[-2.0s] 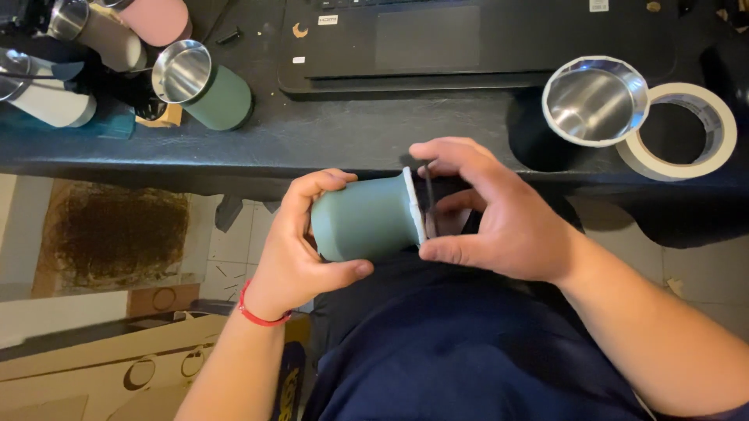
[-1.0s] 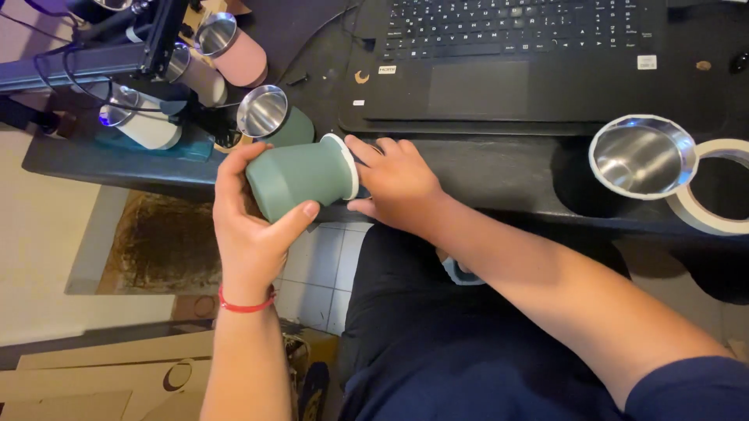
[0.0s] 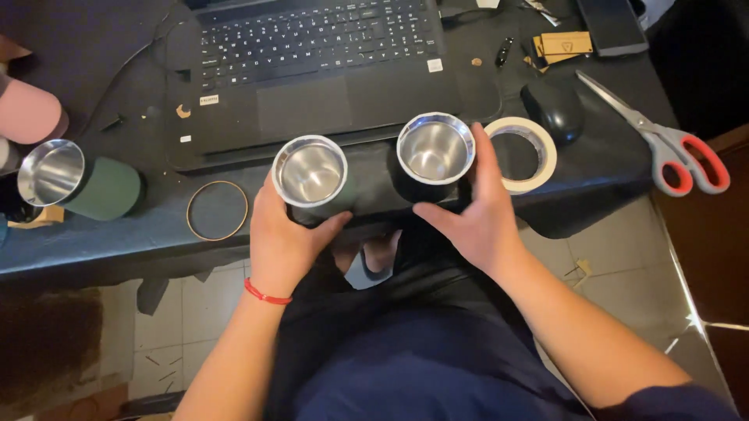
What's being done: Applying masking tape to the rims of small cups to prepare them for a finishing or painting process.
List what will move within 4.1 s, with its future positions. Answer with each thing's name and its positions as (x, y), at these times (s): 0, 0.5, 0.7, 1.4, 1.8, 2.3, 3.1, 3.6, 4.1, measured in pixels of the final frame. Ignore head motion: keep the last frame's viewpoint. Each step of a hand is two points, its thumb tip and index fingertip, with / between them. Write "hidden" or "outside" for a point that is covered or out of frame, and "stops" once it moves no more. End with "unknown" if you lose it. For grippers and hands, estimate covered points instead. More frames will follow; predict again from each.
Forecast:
black cup with taped rim: (433, 159) (431, 228) (428, 277) (437, 329) (422, 314) (426, 311) (432, 297) (432, 308) (416, 315)
strip of white masking tape: hidden hidden hidden hidden hidden hidden (400, 288) (393, 317) (372, 321)
left hand: (356, 208)/(288, 149) (414, 293)/(401, 241) (408, 274)/(417, 261) (381, 297)/(383, 282) (384, 301)/(391, 276) (382, 301)/(379, 277) (381, 311)/(373, 313) (369, 333)/(374, 336) (361, 356)/(353, 363)
right hand: (417, 204)/(482, 125) (409, 272)/(441, 197) (421, 312)/(427, 225) (472, 365)/(417, 273) (455, 353)/(419, 254) (434, 365)/(432, 251) (419, 357)/(466, 257) (424, 364)/(463, 268) (427, 372)/(426, 268)

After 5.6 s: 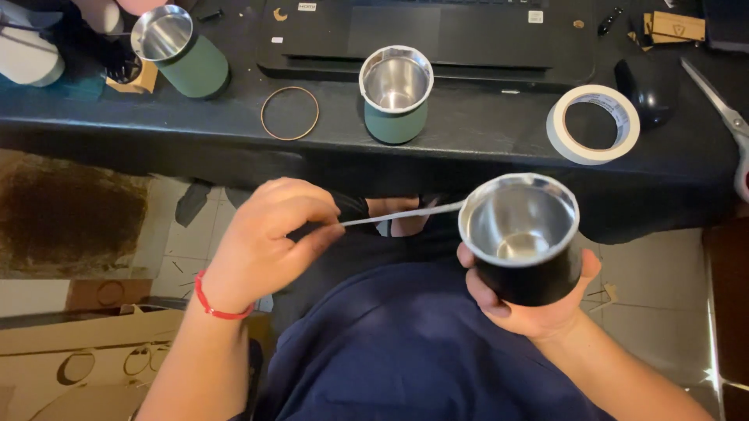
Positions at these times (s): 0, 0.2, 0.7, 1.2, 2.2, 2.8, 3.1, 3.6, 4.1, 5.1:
green cup with taped rim: (396, 95) (396, 95) (396, 95) (396, 95) (396, 95) (396, 95) (396, 95) (396, 95) (396, 95) (412, 201)
black cup with taped rim: (521, 239) (515, 265) (504, 291) (437, 301) (471, 214) (562, 158) (513, 109) (514, 102) stops
strip of white masking tape: (400, 215) (388, 226) (386, 217) (409, 206) (392, 281) (329, 310) (379, 234) (394, 232) (435, 261) (574, 303)
left hand: (342, 225)/(329, 230) (325, 207)/(318, 213) (270, 225)/(295, 244) (392, 240)/(394, 252) (360, 380)/(360, 386) (339, 263)/(337, 274) (367, 201)/(382, 217) (382, 187)/(398, 228) (444, 246)/(427, 258) (432, 221)/(436, 173)
right hand: (582, 261)/(481, 220) (560, 261)/(462, 217) (547, 312)/(460, 240) (463, 351)/(437, 254) (526, 211)/(464, 211) (517, 192)/(551, 130) (469, 150)/(568, 83) (474, 152)/(582, 84) (437, 236)/(425, 230) (542, 265)/(557, 294)

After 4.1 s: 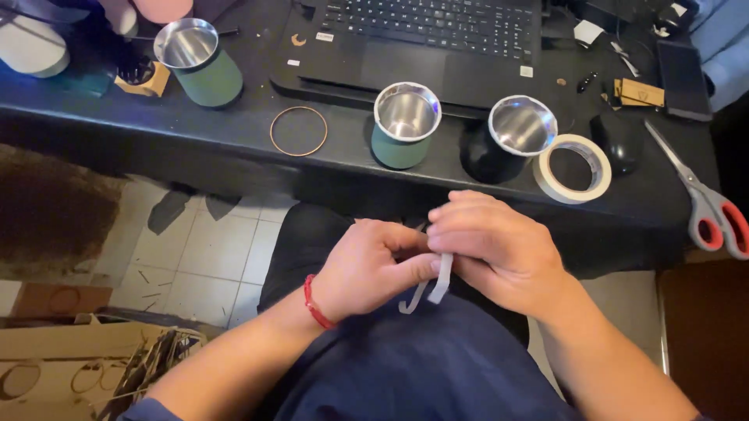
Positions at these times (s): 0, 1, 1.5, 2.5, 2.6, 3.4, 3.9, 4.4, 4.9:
green cup with taped rim: (405, 125) (417, 221) (416, 289) (414, 290) (415, 289) (415, 291) (409, 292) stops
strip of white masking tape: (440, 278) (566, 323) (495, 333) (488, 280) (488, 276) (507, 342) (469, 301) (472, 295) (461, 297)
left hand: (449, 265)/(429, 276) (435, 242)/(440, 198) (426, 298)/(420, 239) (436, 305)/(413, 253) (437, 306)/(415, 251) (435, 304)/(412, 250) (431, 303)/(407, 249) (429, 304)/(408, 252) (422, 289)/(391, 271)
right hand: (444, 254)/(434, 248) (539, 287)/(550, 314) (468, 287)/(512, 317) (446, 284)/(461, 261) (451, 292)/(456, 231) (462, 288)/(455, 293) (449, 302)/(449, 296) (451, 295)/(474, 303) (444, 297)/(467, 310)

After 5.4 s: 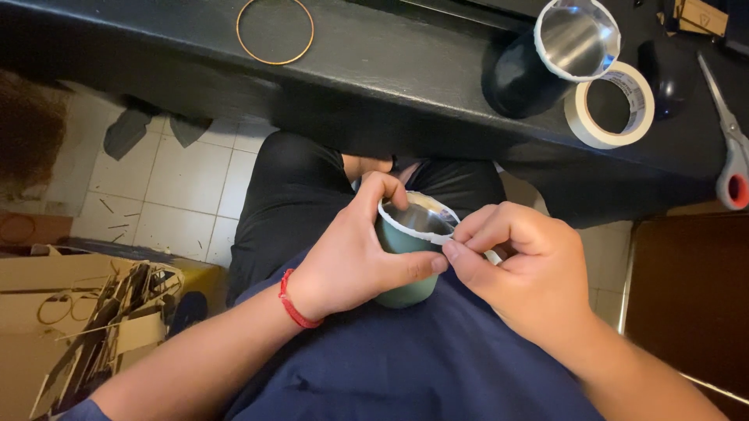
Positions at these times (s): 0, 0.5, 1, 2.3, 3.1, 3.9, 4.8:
green cup with taped rim: (412, 248) (411, 251) (411, 249) (414, 255) (414, 264) (419, 267) (424, 266)
strip of white masking tape: (468, 248) (484, 259) (451, 240) (441, 237) (440, 244) (443, 250) (428, 244)
left hand: (440, 264)/(399, 214) (439, 249)/(395, 221) (424, 235)/(395, 215) (409, 217)/(433, 189) (398, 211)/(438, 183) (415, 223)/(436, 178) (417, 202)/(427, 152)
right hand: (447, 247)/(473, 266) (449, 249)/(470, 269) (460, 239)/(469, 250) (451, 232)/(475, 252) (458, 235)/(470, 258) (456, 250)/(471, 275) (443, 248)/(479, 272)

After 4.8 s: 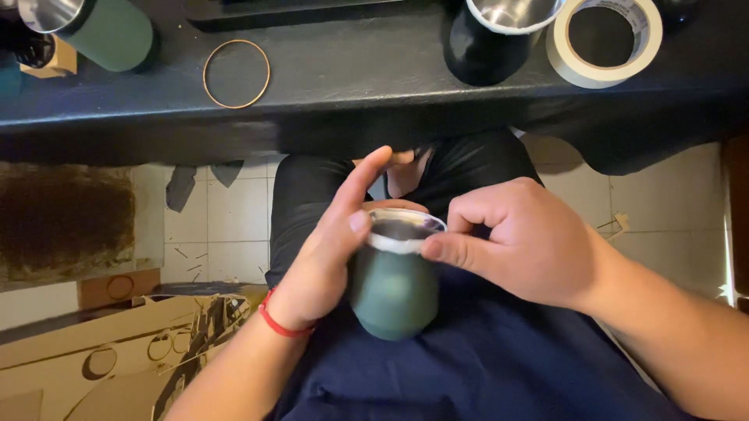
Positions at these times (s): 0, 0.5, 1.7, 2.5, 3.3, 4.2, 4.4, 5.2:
green cup with taped rim: (397, 272) (396, 274) (399, 281) (407, 278) (409, 286) (415, 283) (414, 284) (417, 292)
strip of white masking tape: (410, 246) (420, 253) (424, 252) (425, 252) (423, 264) (429, 254) (426, 258) (423, 273)
left hand: (362, 217)/(386, 154) (380, 240)/(416, 167) (370, 238)/(408, 162) (397, 250)/(397, 166) (372, 246)/(424, 169) (372, 219)/(401, 157) (384, 250)/(405, 164) (382, 254)/(436, 169)
right hand: (423, 247)/(471, 262) (440, 253)/(457, 265) (451, 247)/(469, 278) (437, 251)/(488, 273) (442, 259)/(481, 283) (453, 251)/(487, 271) (452, 253)/(482, 274) (456, 266)/(490, 286)

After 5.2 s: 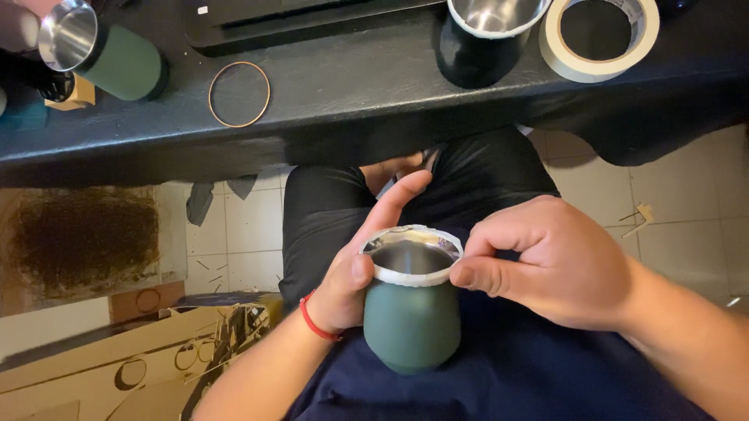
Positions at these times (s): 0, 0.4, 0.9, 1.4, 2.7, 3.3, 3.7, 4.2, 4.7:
green cup with taped rim: (411, 298) (408, 315) (394, 326) (415, 331) (403, 266) (427, 263) (410, 249) (435, 251) (421, 284)
strip of white masking tape: (419, 280) (414, 297) (395, 305) (425, 295) (393, 259) (408, 245) (400, 248) (433, 256) (435, 315)
left hand: (369, 265)/(428, 176) (360, 268)/(448, 186) (329, 268)/(445, 183) (401, 353)/(424, 313) (330, 324)/(364, 287) (339, 321)/(385, 263) (351, 318)/(369, 269) (368, 316)/(400, 243) (373, 381)/(399, 228)
right hand: (450, 272)/(487, 289) (442, 301)/(509, 290) (460, 262)/(455, 243) (445, 306)/(428, 294) (446, 336)/(430, 198) (493, 220)/(392, 289) (445, 311)/(431, 196) (492, 206)/(394, 281) (526, 282)/(419, 275)

